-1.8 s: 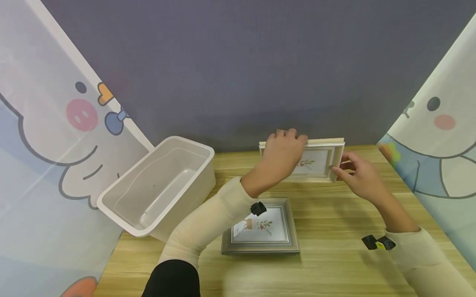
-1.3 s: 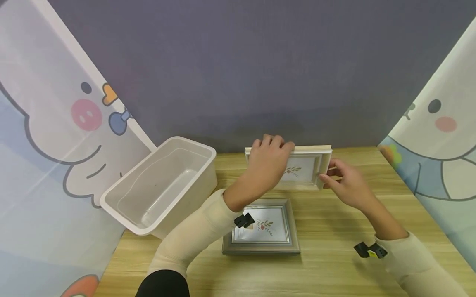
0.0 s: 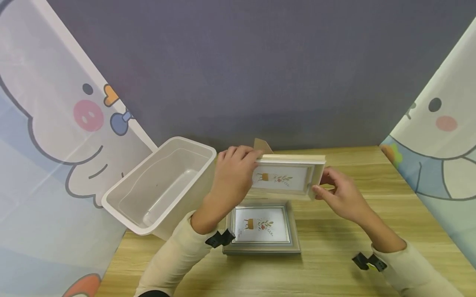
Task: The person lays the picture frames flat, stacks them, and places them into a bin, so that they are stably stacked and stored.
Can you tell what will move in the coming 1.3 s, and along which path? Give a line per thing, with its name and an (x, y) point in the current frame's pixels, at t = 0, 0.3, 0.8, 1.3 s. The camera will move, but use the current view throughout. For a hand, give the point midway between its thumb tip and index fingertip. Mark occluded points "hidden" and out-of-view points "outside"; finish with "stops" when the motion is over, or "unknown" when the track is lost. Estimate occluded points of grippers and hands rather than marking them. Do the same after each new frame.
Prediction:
left hand: (260, 159) (252, 155) (248, 160) (247, 166)

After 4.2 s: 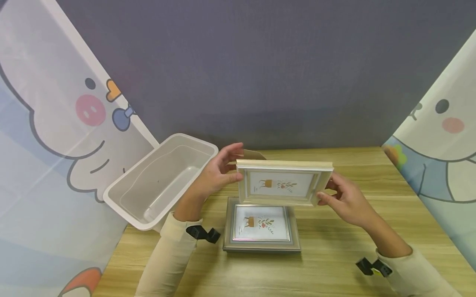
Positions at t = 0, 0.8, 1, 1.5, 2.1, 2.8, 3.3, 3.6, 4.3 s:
cream picture frame: (282, 183) (277, 186) (274, 191) (265, 207) (264, 218) stops
left hand: (242, 160) (237, 169) (235, 168) (232, 179) (231, 196) (231, 200) (231, 202) (231, 202) (224, 193)
right hand: (319, 187) (315, 192) (313, 194) (302, 198) (296, 207) stops

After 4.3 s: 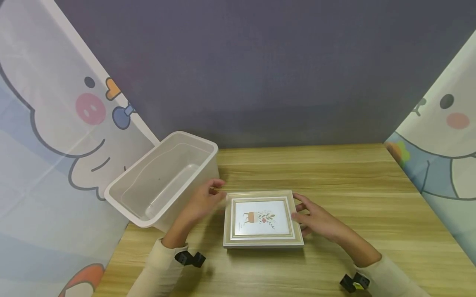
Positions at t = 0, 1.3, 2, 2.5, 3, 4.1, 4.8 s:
white plastic bin: (164, 181) (164, 182) (164, 182) (177, 178) (191, 173) (211, 165) (213, 165)
left hand: (224, 191) (185, 181) (186, 182) (195, 183) (205, 181) (221, 178) (222, 178)

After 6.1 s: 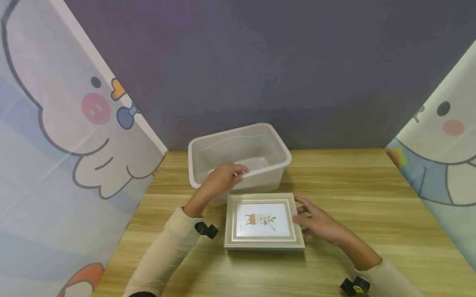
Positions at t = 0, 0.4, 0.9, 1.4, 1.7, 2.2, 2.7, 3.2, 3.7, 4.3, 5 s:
cream picture frame: (263, 219) (263, 219) (263, 219) (263, 219) (263, 219) (262, 221) (262, 221) (263, 221) (263, 221) (269, 229) (275, 228)
left hand: (246, 177) (238, 175) (230, 192) (229, 206) (227, 210) (228, 210) (226, 209) (225, 208) (225, 208) (229, 214) (226, 213)
right hand: (294, 209) (293, 211) (293, 212) (294, 211) (294, 211) (294, 211) (297, 214) (298, 214) (298, 215) (307, 222) (318, 214)

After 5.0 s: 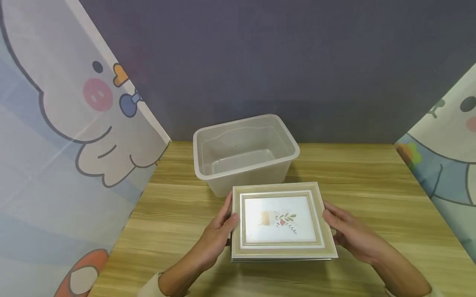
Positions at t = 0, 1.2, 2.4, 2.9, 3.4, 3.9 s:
cream picture frame: (280, 219) (271, 177) (257, 137) (248, 131) (247, 123) hidden
silver-gray picture frame: (281, 260) (271, 224) (258, 179) (250, 165) (249, 155) hidden
left hand: (233, 205) (212, 163) (201, 123) (202, 117) (205, 107) unknown
right hand: (325, 207) (323, 156) (303, 117) (286, 113) (281, 108) unknown

